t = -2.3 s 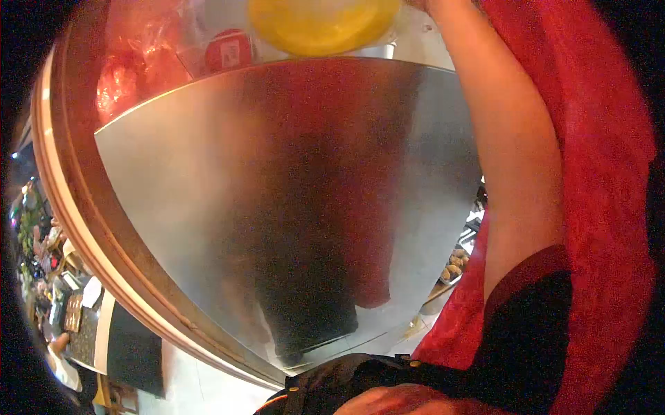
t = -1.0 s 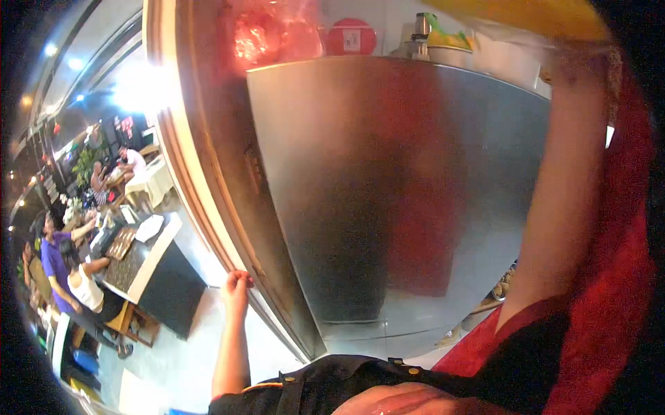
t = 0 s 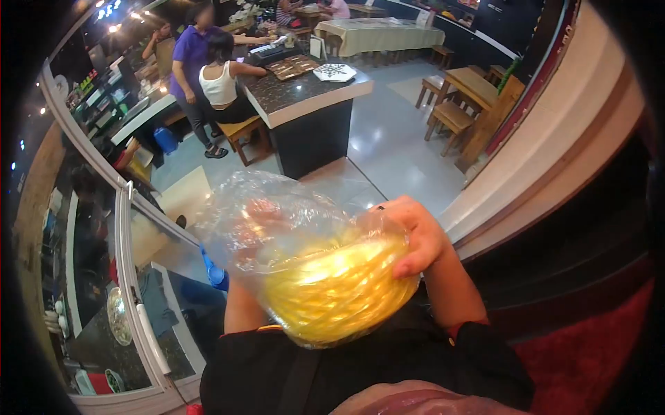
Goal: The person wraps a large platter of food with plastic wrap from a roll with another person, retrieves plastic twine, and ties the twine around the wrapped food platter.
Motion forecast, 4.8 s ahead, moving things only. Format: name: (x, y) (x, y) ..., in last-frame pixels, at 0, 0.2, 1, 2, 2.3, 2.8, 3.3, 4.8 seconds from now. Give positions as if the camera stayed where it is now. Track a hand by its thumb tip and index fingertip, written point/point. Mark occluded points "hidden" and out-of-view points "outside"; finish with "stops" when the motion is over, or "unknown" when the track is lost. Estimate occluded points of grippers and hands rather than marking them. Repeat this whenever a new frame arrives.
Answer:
yellow twine roll in clear plastic bag: (327, 282) (342, 207) (248, 111) (132, 148) (115, 169) (82, 205) (65, 283) (53, 300)
round plastic-wrapped food platter: (118, 315) (118, 315) (118, 315) (118, 315) (118, 315) (118, 315) (118, 315) (130, 325)
left hand: (257, 215)/(267, 210) (220, 197)/(229, 202) (184, 139)/(188, 144) (145, 167)/(149, 168) (126, 191)/(128, 189) (78, 235)/(80, 238) (86, 300)/(88, 302) (129, 339)/(135, 341)
right hand: (402, 266)/(381, 240) (359, 241)/(359, 214) (277, 142)/(274, 134) (149, 145)/(144, 145) (128, 166)/(124, 168) (95, 210)/(90, 216) (84, 288)/(80, 291) (117, 346)/(119, 346)

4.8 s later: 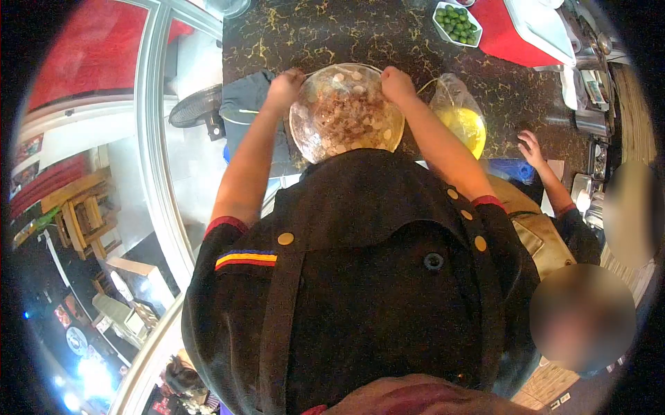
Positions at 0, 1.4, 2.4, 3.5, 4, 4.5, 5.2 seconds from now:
round plastic-wrapped food platter: (346, 112) (325, 115) (358, 106) stops
left hand: (302, 76)/(300, 74) (289, 150)/(301, 145) (347, 167)/(348, 169) (356, 89)/(358, 86) (351, 103)/(360, 101) (332, 88)/(333, 86) (313, 86)/(311, 87)
right hand: (381, 73)/(384, 76) (375, 76)/(368, 82) (376, 54)/(383, 52) (371, 112)/(360, 115) (369, 107)/(363, 112) (398, 108)/(400, 108) (408, 112)/(412, 112)

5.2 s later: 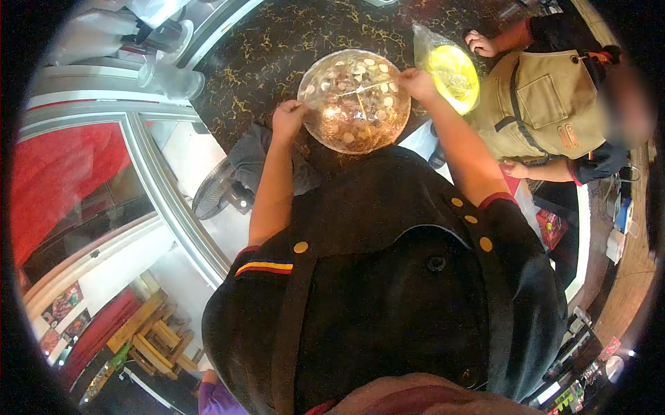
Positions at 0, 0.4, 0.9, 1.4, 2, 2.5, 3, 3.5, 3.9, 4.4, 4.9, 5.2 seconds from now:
round plastic-wrapped food platter: (353, 102) (353, 102) (353, 102) (354, 101) (354, 98) (356, 74) (357, 81) (357, 81) (357, 81) (357, 81) (360, 85) (349, 107)
left hand: (306, 106)/(305, 108) (305, 110)/(303, 112) (302, 110)/(299, 113) (304, 110)/(303, 115) (300, 105)/(308, 104) (321, 103)/(327, 99) (329, 125)/(334, 128) (311, 104)/(320, 103) (324, 87)/(322, 95) (346, 90)/(347, 97) (353, 99)/(347, 102) (331, 92)/(328, 95)
right hand: (396, 80)/(399, 79) (398, 82)/(401, 83) (400, 82)/(403, 82) (402, 81)/(405, 82) (403, 70)/(396, 71) (355, 132)/(353, 126) (341, 141)/(341, 141) (355, 81)/(353, 81) (366, 57)/(367, 56) (370, 48)/(368, 46) (373, 48)/(373, 46) (389, 101)/(390, 97)

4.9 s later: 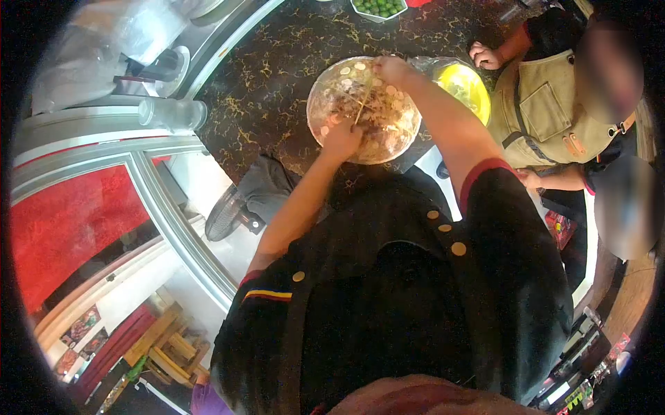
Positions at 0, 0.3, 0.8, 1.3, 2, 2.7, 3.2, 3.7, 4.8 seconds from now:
round plastic-wrapped food platter: (364, 110) (354, 134) (344, 140) stops
left hand: (358, 128)/(352, 130) (334, 126)/(332, 128) (347, 173)/(345, 175) (358, 171)/(356, 172) (367, 166)/(364, 165) (371, 171)/(377, 168) (368, 182)/(372, 182) (371, 181)/(375, 182) (374, 181)/(373, 175)
right hand: (374, 70)/(373, 67) (394, 125)/(395, 121) (370, 97)/(369, 94) (324, 91)/(324, 89) (317, 96)/(315, 94) (313, 99)/(311, 96) (315, 87)/(314, 85) (316, 94)/(316, 91) (313, 93)/(315, 94)

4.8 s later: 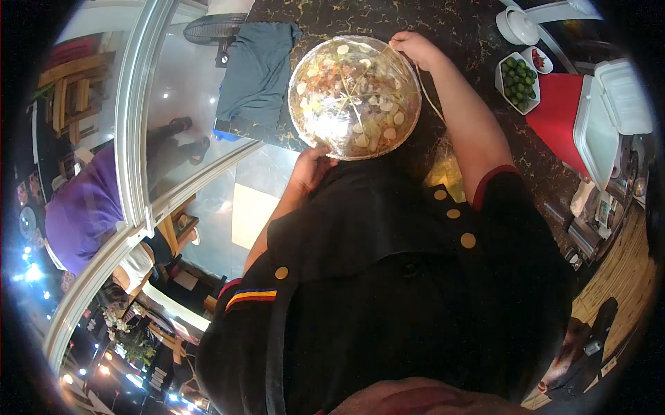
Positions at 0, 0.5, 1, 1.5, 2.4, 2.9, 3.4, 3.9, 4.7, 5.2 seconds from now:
round plastic-wrapped food platter: (354, 98) (344, 62) (346, 65) (346, 63) (346, 63) (346, 63) (342, 75) stops
left hand: (326, 148)/(332, 144) (327, 110)/(334, 105) (341, 125)/(346, 133) (329, 128)/(331, 138) (333, 91)/(335, 99) (369, 116)/(365, 111) (304, 111)/(311, 105) (298, 102)/(295, 97) (345, 130)/(348, 135) (346, 131)/(348, 143)
right hand: (389, 43)/(389, 46) (361, 71)/(356, 70) (351, 137)/(349, 135) (343, 86)/(341, 83) (351, 26)/(351, 21) (346, 19)/(346, 16) (386, 54)/(387, 52) (392, 57)/(395, 55) (329, 21)/(331, 19) (329, 18)/(332, 16)

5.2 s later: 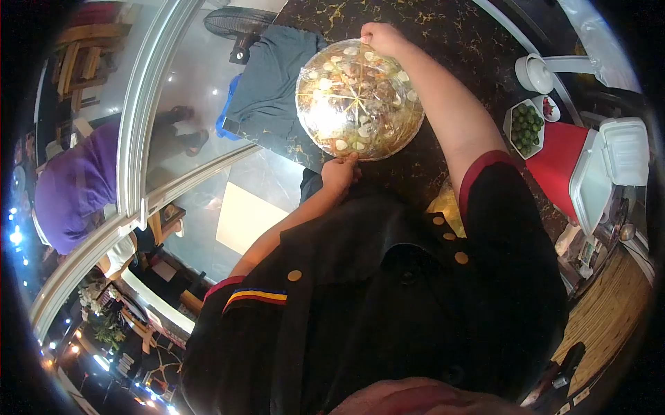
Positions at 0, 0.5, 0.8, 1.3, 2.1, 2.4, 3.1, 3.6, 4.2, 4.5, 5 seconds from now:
round plastic-wrapped food platter: (359, 100) (363, 99) (365, 99) (374, 104) (368, 81) (374, 86) stops
left hand: (356, 155)/(356, 167) (354, 155)/(356, 164) (352, 156)/(354, 165) (348, 156)/(350, 166) (364, 128)/(369, 136) (365, 142)/(362, 155) (352, 167)/(355, 160) (364, 130)/(373, 124) (376, 82)/(372, 78) (383, 66)/(377, 62) (393, 56)/(394, 60)
right hand: (360, 39)/(363, 37) (363, 35)/(364, 39) (366, 39)/(365, 45) (402, 75)/(395, 80) (383, 119)/(373, 124) (367, 153)/(363, 161) (365, 128)/(357, 127) (363, 131)/(358, 133) (396, 124)/(392, 126) (414, 117)/(420, 117) (428, 97)/(431, 97)

